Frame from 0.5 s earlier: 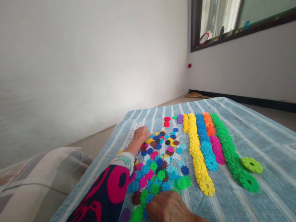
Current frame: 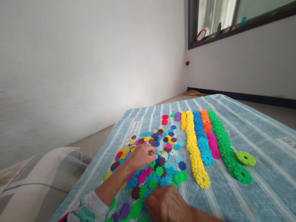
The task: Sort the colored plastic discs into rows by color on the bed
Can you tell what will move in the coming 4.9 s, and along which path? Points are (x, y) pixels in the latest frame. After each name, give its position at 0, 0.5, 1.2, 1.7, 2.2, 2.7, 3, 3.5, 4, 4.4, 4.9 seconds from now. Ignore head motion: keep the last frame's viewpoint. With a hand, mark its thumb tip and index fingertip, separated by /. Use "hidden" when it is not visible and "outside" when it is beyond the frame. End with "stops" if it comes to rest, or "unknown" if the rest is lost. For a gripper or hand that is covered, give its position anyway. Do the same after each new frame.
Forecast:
small green plastic disc: (160, 171) (159, 168) (159, 170) (157, 171) (179, 174) (178, 175) (176, 174) (176, 174) (172, 175) (172, 170) (181, 149)
left hand: (156, 157)/(155, 159) (160, 170)/(160, 171) (159, 173)/(160, 175) (158, 174)/(162, 172) (180, 180)/(185, 180) (177, 182)/(180, 183) (177, 182)/(182, 178) (176, 180)/(181, 177) (174, 180)/(174, 180) (174, 173)/(171, 170) (181, 150)/(182, 151)
right hand: (149, 212)/(150, 213) (152, 214)/(152, 211) outside/(152, 213) outside/(152, 214) outside/(146, 213) outside/(143, 210) outside/(144, 210) unknown

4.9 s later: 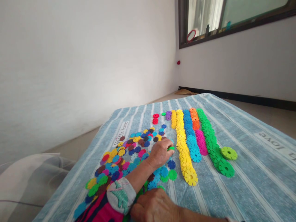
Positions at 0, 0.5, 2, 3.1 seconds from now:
left hand: (171, 150)/(171, 151) (170, 151)/(170, 152) (168, 154)/(165, 161) (166, 153)/(167, 157)

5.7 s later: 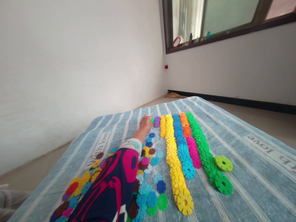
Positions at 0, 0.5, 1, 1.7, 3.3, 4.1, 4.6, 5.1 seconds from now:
left hand: (149, 122)/(152, 123) (136, 126)/(139, 127) (102, 162)/(103, 167) (102, 173)/(107, 169) (153, 120)/(153, 118) (144, 129)/(145, 130) (86, 183)/(89, 185) (62, 202)/(69, 195)

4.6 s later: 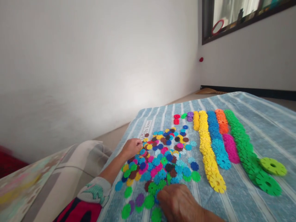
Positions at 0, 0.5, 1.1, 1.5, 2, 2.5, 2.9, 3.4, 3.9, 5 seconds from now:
left hand: (141, 145)/(143, 147) (132, 150)/(133, 149) (159, 160)/(158, 153) (146, 151)/(148, 149) (140, 153)/(141, 151) (141, 153)/(141, 151) (141, 152)/(139, 152) (140, 168)/(138, 167) (143, 191)/(141, 190) (140, 205)/(142, 202)
right hand: (159, 210)/(163, 207) (165, 206)/(165, 211) (165, 206)/(165, 211) (164, 206)/(163, 210) (165, 205)/(165, 212) stops

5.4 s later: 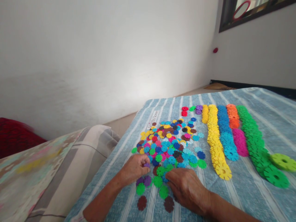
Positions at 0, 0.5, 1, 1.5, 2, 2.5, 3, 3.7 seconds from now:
small purple plastic disc: (147, 181) (149, 188) (150, 189) (150, 189) (150, 190) (134, 171) (141, 181) (142, 182)
small purple plastic disc: (140, 181) (140, 181) (140, 181) (140, 181) (140, 181) (140, 181) (142, 185) (143, 187)
left hand: (148, 170)/(147, 169) (146, 184)/(148, 177) (146, 188)/(144, 183) (146, 189)/(144, 185) (149, 190)/(148, 188) (141, 177)/(139, 177) (139, 185)/(139, 184) (143, 187)/(141, 186)

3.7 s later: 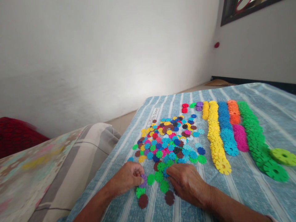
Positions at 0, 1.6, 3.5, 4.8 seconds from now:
small purple plastic disc: (143, 178) (159, 144) (198, 109) (198, 109)
small purple plastic disc: (143, 182) (159, 144) (198, 109) (198, 109)
left hand: (144, 182)/(142, 181) (159, 144)/(161, 144) (183, 115)/(186, 116) (164, 202)/(167, 168)
right hand: (170, 176)/(171, 182) (169, 181)/(169, 180) (165, 179)/(167, 178) (169, 177)/(168, 180)

